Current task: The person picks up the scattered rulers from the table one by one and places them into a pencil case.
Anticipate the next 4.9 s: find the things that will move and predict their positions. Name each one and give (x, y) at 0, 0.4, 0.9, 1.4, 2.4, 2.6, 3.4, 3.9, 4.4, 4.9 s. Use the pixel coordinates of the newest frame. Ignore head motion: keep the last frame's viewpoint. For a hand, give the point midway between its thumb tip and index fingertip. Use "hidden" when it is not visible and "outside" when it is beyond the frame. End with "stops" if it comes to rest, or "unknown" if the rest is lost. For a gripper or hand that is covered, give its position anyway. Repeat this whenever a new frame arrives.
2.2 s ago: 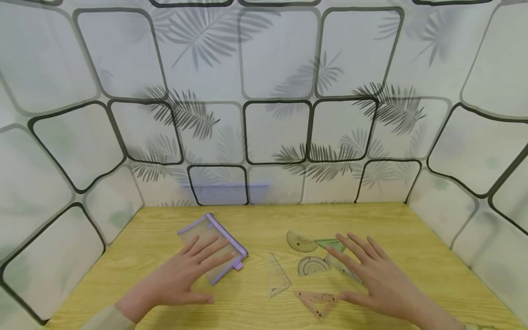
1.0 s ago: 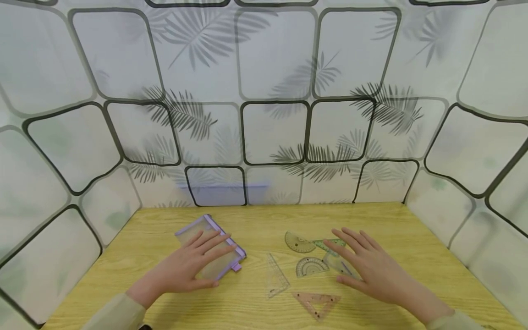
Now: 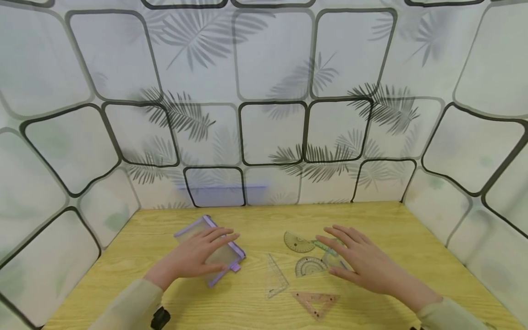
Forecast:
purple mesh pencil case: (210, 249) (210, 249) (210, 249) (210, 249) (209, 249) (209, 250) (206, 253) (205, 259) (206, 266) (206, 270)
left hand: (233, 250) (235, 247) (241, 248) (246, 251) (241, 254) (241, 252) (234, 256) (233, 263) (232, 275) (231, 280)

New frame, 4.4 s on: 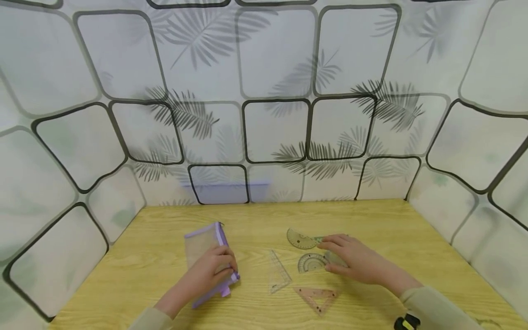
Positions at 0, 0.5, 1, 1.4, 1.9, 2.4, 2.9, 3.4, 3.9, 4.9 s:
purple mesh pencil case: (210, 261) (209, 265) (208, 270) (209, 273) (208, 273) (213, 276) (212, 275) (208, 279) stops
green triangle ruler: (322, 240) (322, 240) (322, 240) (322, 240) (322, 240) (322, 240) (322, 240) (322, 240) (332, 242) (333, 242)
left hand: (236, 271) (234, 275) (230, 281) (226, 284) (223, 283) (219, 287) (216, 285) (215, 285) (213, 281) (212, 280)
right hand: (321, 255) (319, 257) (318, 253) (317, 249) (318, 246) (320, 245) (325, 237) (329, 235) (334, 237) (334, 242)

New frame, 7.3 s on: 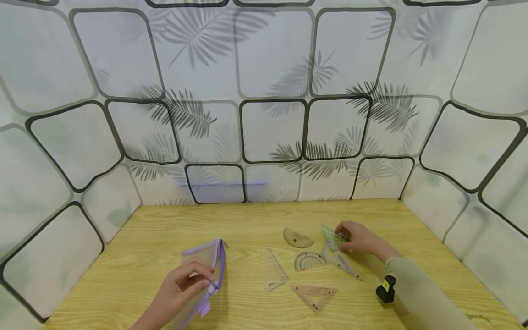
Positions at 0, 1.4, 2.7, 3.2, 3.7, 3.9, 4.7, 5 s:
purple mesh pencil case: (201, 281) (202, 283) (207, 284) (214, 282) (220, 283) stops
green triangle ruler: (332, 237) (332, 235) (320, 230) (306, 236) (293, 240) (286, 244) (268, 254) (261, 259)
left hand: (211, 280) (217, 282) (217, 288) (221, 290) (223, 294) (224, 295) (225, 298) (226, 299)
right hand: (335, 241) (338, 237) (326, 227) (311, 232) (299, 236) (292, 239) (273, 247) (267, 251)

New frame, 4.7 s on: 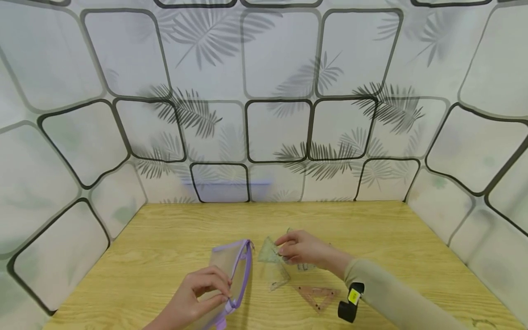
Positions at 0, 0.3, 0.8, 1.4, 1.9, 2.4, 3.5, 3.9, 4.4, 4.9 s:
green triangle ruler: (271, 253) (265, 258) (255, 263) (243, 266) (234, 266) (224, 263) (221, 267) (218, 268) stops
left hand: (229, 295) (230, 296) (230, 296) (229, 294) (229, 293) (229, 292) (233, 307) (236, 317) (242, 290) (243, 288)
right hand: (277, 246) (271, 250) (260, 256) (251, 259) (248, 258) (251, 257) (260, 248) (265, 245) (269, 243) (271, 243)

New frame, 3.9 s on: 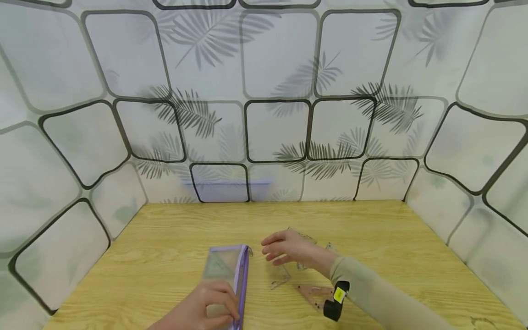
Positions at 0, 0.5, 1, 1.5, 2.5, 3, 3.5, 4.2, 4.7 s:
purple mesh pencil case: (224, 288) (224, 288) (224, 288) (224, 288) (216, 280) stops
green triangle ruler: (218, 267) (217, 263) (217, 263) (217, 263) (215, 256) stops
left hand: (236, 316) (242, 288) (243, 287) (241, 292) (219, 290) stops
right hand: (264, 244) (268, 243) (270, 243) (272, 243) (271, 246) (277, 240) (290, 232) (311, 231) (319, 233)

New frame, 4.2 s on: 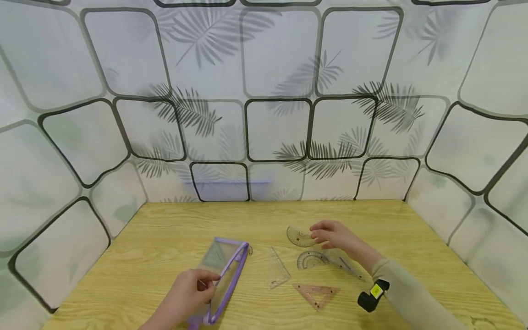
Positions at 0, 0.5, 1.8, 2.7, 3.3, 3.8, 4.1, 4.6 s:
gray-blue triangle ruler: (339, 261) (339, 261) (339, 259) (341, 258) (342, 258) (342, 259) (339, 258) (329, 258)
left hand: (218, 285) (218, 285) (219, 286) (218, 281) (218, 275) (218, 272) (219, 273) (216, 277)
right hand: (311, 230) (319, 233) (334, 254) (336, 255) (339, 257) (340, 251) (337, 248) (329, 248)

